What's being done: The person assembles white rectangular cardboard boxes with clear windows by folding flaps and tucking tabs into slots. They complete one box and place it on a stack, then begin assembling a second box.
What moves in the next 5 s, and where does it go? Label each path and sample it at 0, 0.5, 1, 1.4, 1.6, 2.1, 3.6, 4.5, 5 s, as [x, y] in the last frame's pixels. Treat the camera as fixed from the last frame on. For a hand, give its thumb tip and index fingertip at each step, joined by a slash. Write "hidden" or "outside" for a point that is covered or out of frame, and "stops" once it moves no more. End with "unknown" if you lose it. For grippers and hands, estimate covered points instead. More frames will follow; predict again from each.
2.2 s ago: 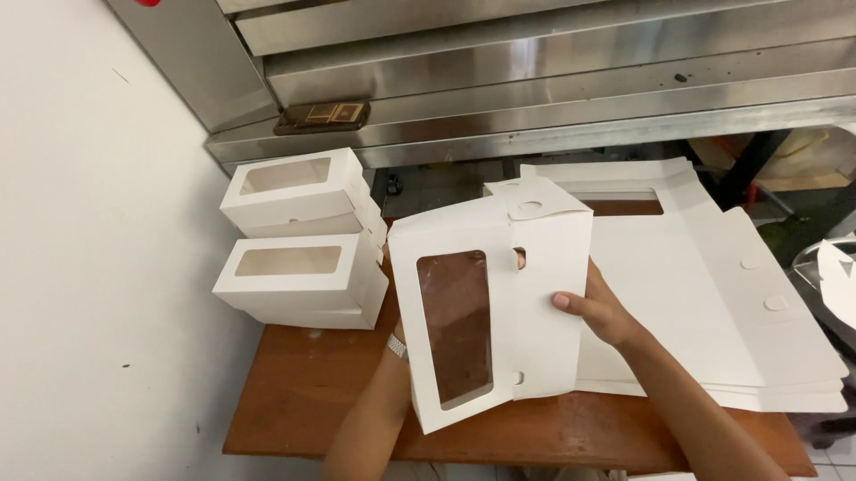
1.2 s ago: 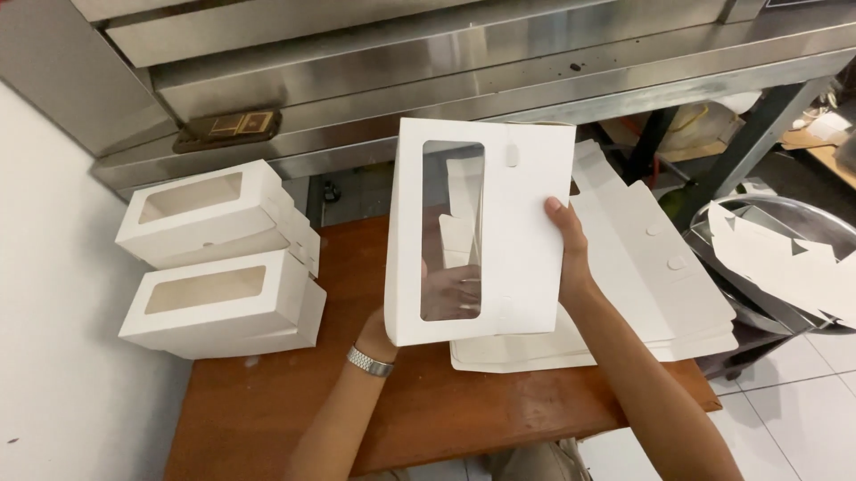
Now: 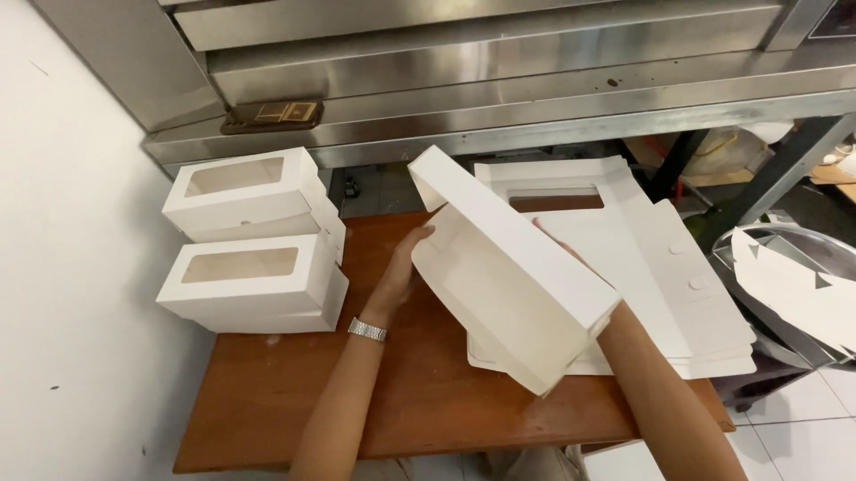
white window box with raised tabs: [515, 271] [495, 210] [499, 218] [502, 232] [498, 257] [493, 253] [373, 188] [376, 155] [357, 154]
left hand: [433, 226]/[440, 223] [426, 229]/[414, 210] [430, 217]/[414, 206] [409, 223]/[414, 208] [404, 250]/[418, 219] [434, 254]/[433, 227] [301, 152]/[351, 133] [327, 173]/[384, 153] [309, 180]/[370, 145]
right hand: [594, 214]/[554, 216] [558, 215]/[584, 187] [568, 210]/[572, 207] [574, 228]/[577, 209] [577, 242]/[562, 217] [540, 292]/[554, 222] [447, 361]/[424, 156] [430, 288]/[436, 151] [423, 287]/[427, 158]

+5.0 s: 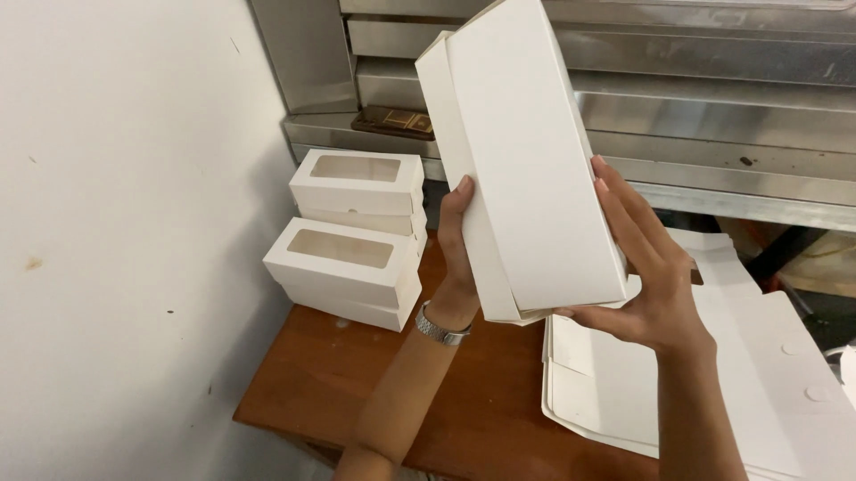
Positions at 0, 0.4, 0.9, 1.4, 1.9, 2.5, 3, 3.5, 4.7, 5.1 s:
white window box with raised tabs: [524, 167] [519, 166] [586, 194] [645, 227] [646, 252] [644, 259] [646, 259] [647, 263] [557, 251] [550, 266]
left hand: [469, 180]/[527, 162] [458, 172]/[518, 155] [575, 246]/[550, 148] [623, 273]/[598, 161] [629, 274]/[615, 164] [623, 270]/[615, 176] [627, 274]/[619, 180] [624, 274]/[623, 189] [551, 182]/[551, 146] [532, 215]/[559, 217]
right hand: [553, 305]/[603, 185] [557, 302]/[593, 204] [640, 267]/[671, 181] [670, 266]/[794, 185] [685, 266]/[726, 251] [717, 261]/[747, 259] [700, 261]/[733, 263] [705, 264]/[734, 268] [633, 247]/[633, 144] [636, 221]/[669, 139]

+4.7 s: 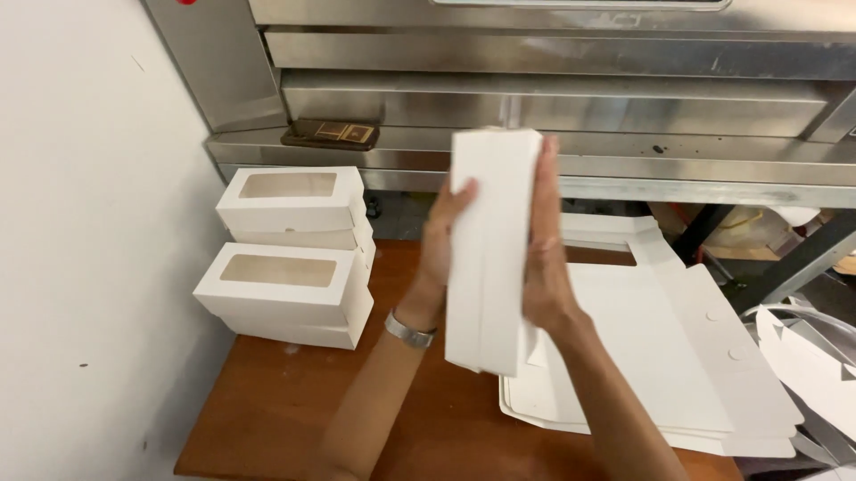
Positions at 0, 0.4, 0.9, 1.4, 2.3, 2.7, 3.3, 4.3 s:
white window box with raised tabs: [491, 250] [489, 264] [511, 217] [546, 271] [539, 175] [518, 172] [498, 161] [520, 160]
left hand: [479, 182]/[478, 147] [469, 216]/[496, 215] [444, 183]/[471, 179] [511, 223]/[538, 216] [521, 246]/[480, 162] [514, 238]/[487, 164] [490, 211]/[454, 161] [456, 187]/[459, 163]
right hand: [553, 240]/[546, 141] [561, 213]/[580, 133] [453, 316]/[446, 220] [629, 198]/[581, 139] [629, 196]/[594, 176] [547, 248]/[582, 154] [538, 260]/[551, 150] [563, 254]/[617, 173]

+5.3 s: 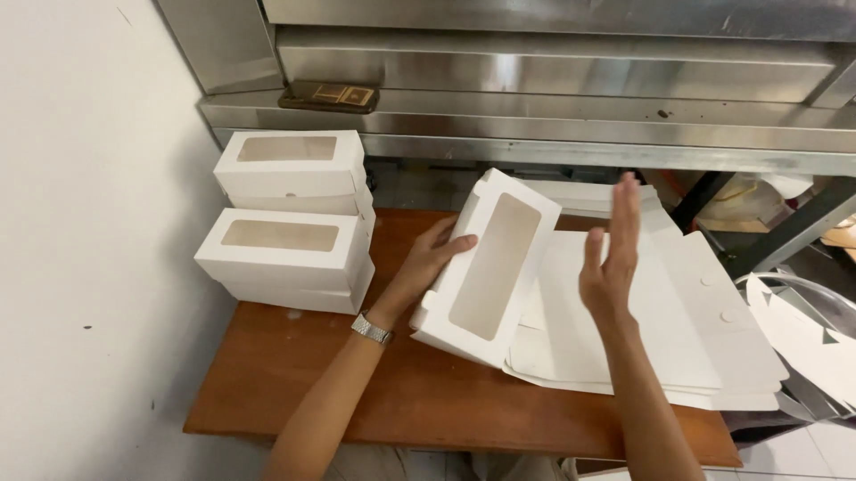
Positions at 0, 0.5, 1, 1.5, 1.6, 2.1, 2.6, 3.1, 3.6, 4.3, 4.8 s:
white window box with raised tabs: [488, 270] [483, 307] [542, 228] [528, 225] [530, 230] [537, 229] [530, 226] [553, 275] [524, 242] [519, 249] [455, 277]
left hand: [481, 240]/[470, 218] [475, 252]/[488, 267] [418, 209]/[455, 219] [451, 247]/[444, 216] [460, 257]/[452, 216] [439, 242]/[443, 214] [470, 262]/[457, 219] [536, 337]/[498, 291] [481, 268]/[450, 244] [414, 216]/[442, 230] [434, 219]/[465, 236]
right hand: [597, 232]/[618, 179] [645, 292]/[543, 239] [633, 226]/[605, 200] [604, 223]/[584, 192] [599, 231]/[588, 200] [603, 249]/[606, 213] [638, 226]/[599, 200] [628, 244]/[601, 228] [612, 221]/[587, 215] [605, 237]/[593, 227] [454, 365]/[467, 316]

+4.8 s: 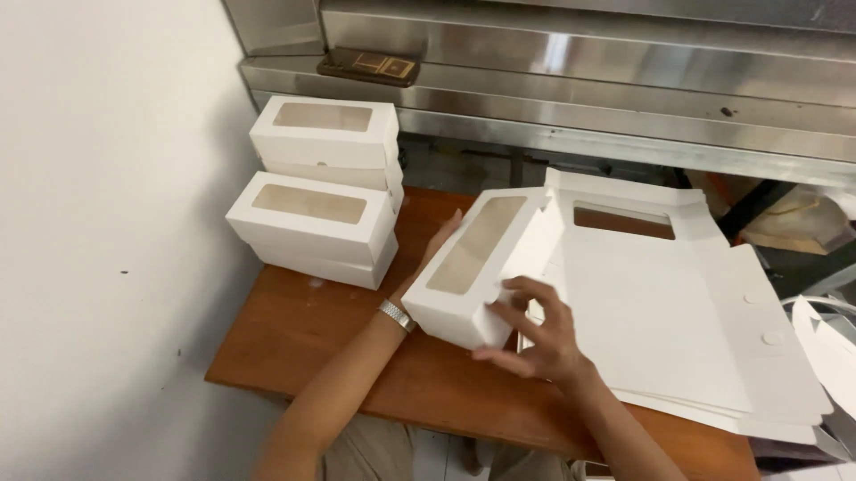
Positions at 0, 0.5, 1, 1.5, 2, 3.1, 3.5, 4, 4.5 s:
white window box with raised tabs: [481, 265] [495, 292] [513, 285] [249, 214] [276, 330] [283, 319] stops
white window box: [312, 218] [312, 218] [312, 218] [312, 218] [312, 218] [315, 224] [293, 242] [326, 227] [312, 220]
left hand: [466, 203]/[496, 224] [488, 232]/[483, 257] [479, 235]/[509, 249] [181, 246]/[190, 212] [230, 345]/[157, 363] [320, 256]/[353, 193] [305, 262]/[335, 257] [336, 269]/[373, 194] [321, 263]/[357, 190]
right hand: [471, 354]/[490, 307] [540, 308]/[538, 258] [641, 248]/[624, 253] [588, 252]/[573, 266] [539, 268]/[531, 273] [546, 263]/[535, 271] [545, 263]/[534, 271] [548, 262]/[539, 271] [543, 261]/[531, 266]

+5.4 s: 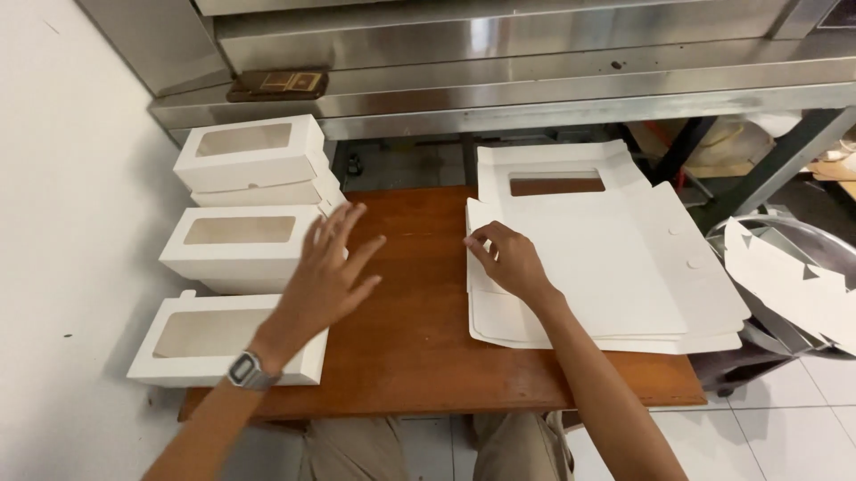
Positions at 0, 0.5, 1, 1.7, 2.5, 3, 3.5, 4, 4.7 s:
flat white box blank with window: [595, 253] [593, 246] [560, 246] [570, 248] [547, 255] [553, 259] [540, 263] [535, 264] [528, 267]
left hand: [379, 282]/[383, 244] [473, 230]/[474, 220] [463, 246]/[467, 230] [470, 271]/[484, 265] [468, 232]/[452, 224] [434, 206]/[451, 210] [447, 229]/[438, 212] [429, 214]/[417, 197] [430, 226]/[390, 199]
right hand: [469, 242]/[473, 240] [481, 237]/[489, 227] [464, 263]/[481, 234] [540, 223]/[529, 222] [460, 277]/[454, 278] [502, 223]/[497, 231] [461, 266]/[459, 251] [455, 281]/[448, 263] [470, 261]/[466, 266]

